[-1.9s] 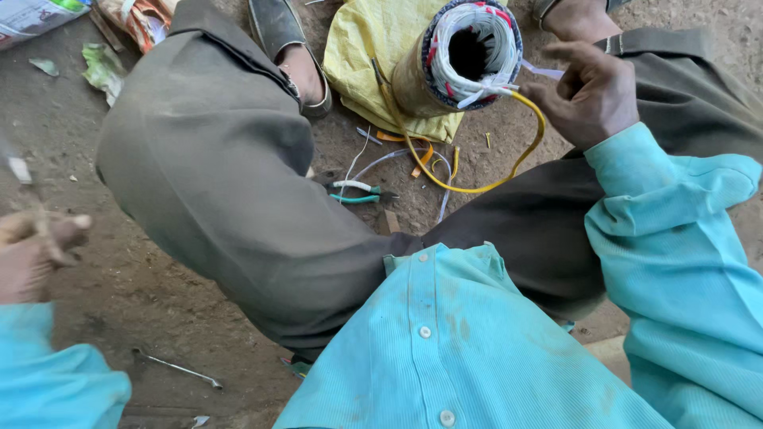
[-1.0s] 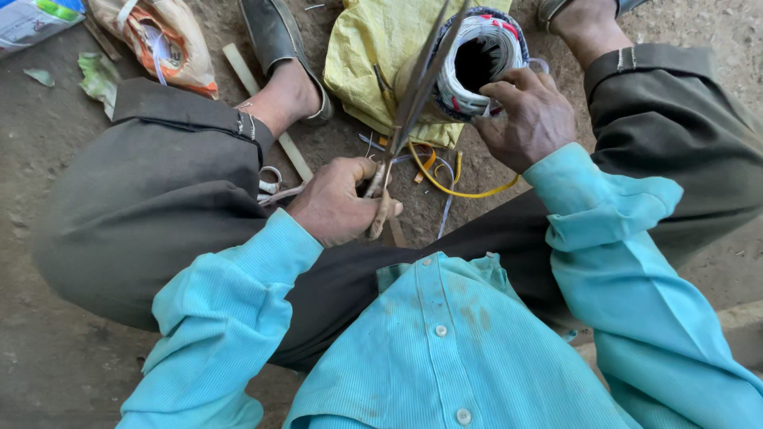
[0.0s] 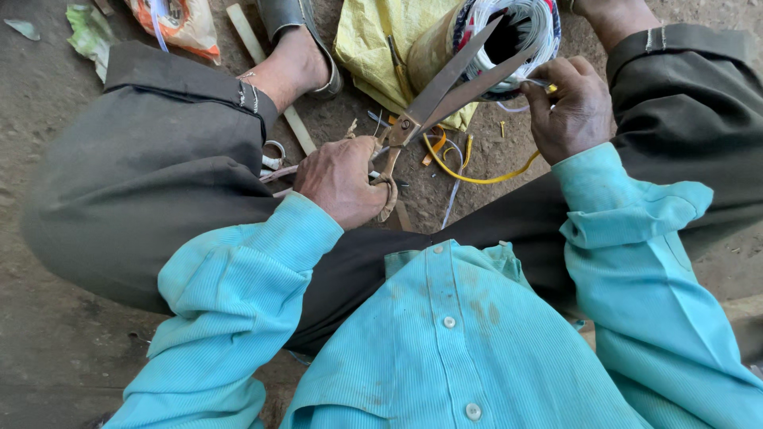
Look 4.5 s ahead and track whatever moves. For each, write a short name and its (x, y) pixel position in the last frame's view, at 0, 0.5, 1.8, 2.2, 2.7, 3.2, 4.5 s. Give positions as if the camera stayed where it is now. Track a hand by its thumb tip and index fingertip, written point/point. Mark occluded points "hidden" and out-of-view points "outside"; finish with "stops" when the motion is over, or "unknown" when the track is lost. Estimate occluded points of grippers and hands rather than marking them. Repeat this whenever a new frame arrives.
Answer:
large metal scissors: (403, 129) (402, 139) (489, 142) (491, 142) outside hidden hidden
cylindrical motor stator with white windings and yellow lead: (489, 50) (489, 50) (489, 50) (489, 50) (489, 50) (492, 34) (504, 30)
short white binding strip: (525, 82) (526, 109) (538, 98) (541, 103) (466, 148) hidden hidden
left hand: (389, 183)/(367, 167) (393, 193)/(376, 178) (464, 175)/(474, 190) (469, 195)/(475, 196) (34, 193)/(22, 183) (288, 269)/(289, 274) outside
right hand: (525, 86)/(537, 84) (549, 79)/(515, 104) (539, 102)/(534, 115) (553, 107)/(543, 125) (492, 181)/(491, 126) (455, 74)/(487, 51) (444, 83)/(467, 69)

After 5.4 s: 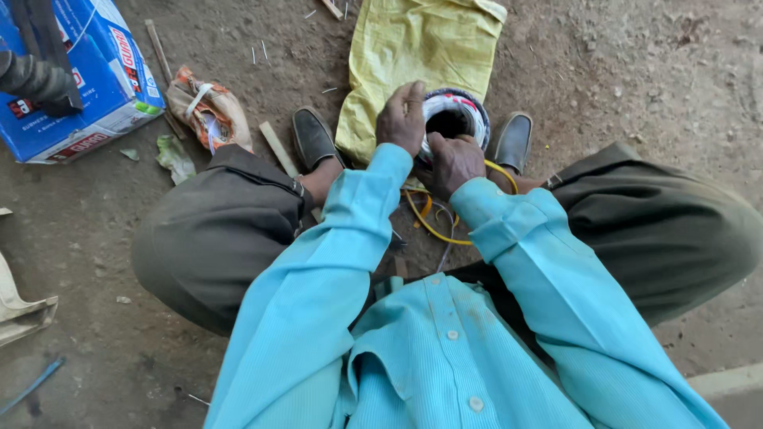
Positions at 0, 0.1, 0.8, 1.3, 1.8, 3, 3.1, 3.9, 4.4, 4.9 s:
cylindrical motor stator with white windings and yellow lead: (446, 129) (446, 136) (445, 165) (436, 141) (422, 151) (438, 150) (505, 173) outside hidden hidden
left hand: (429, 63)/(424, 67) (416, 84)/(406, 80) (483, 154)/(467, 160) (484, 170)/(457, 166) (466, 197)/(437, 202) (396, 160)/(386, 167) (453, 162)/(436, 181) unknown
right hand: (397, 162)/(421, 135) (407, 177)/(421, 133) (458, 165)/(470, 155) (492, 205)/(468, 202) (454, 238)/(430, 252) (518, 136)/(502, 176) (609, 181)/(583, 217) outside unknown

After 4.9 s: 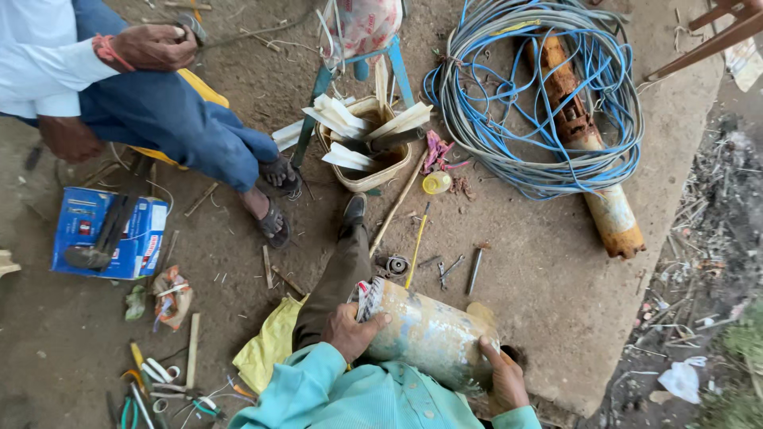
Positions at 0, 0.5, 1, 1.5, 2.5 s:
cylindrical motor stator with white windings and yellow lead: (423, 332) (416, 54) outside outside hidden
left hand: (393, 316)/(364, 312) (337, 98)/(347, 100) outside outside (368, 240)/(363, 225)
right hand: (484, 334)/(472, 338) (514, 4)/(510, 22) unknown

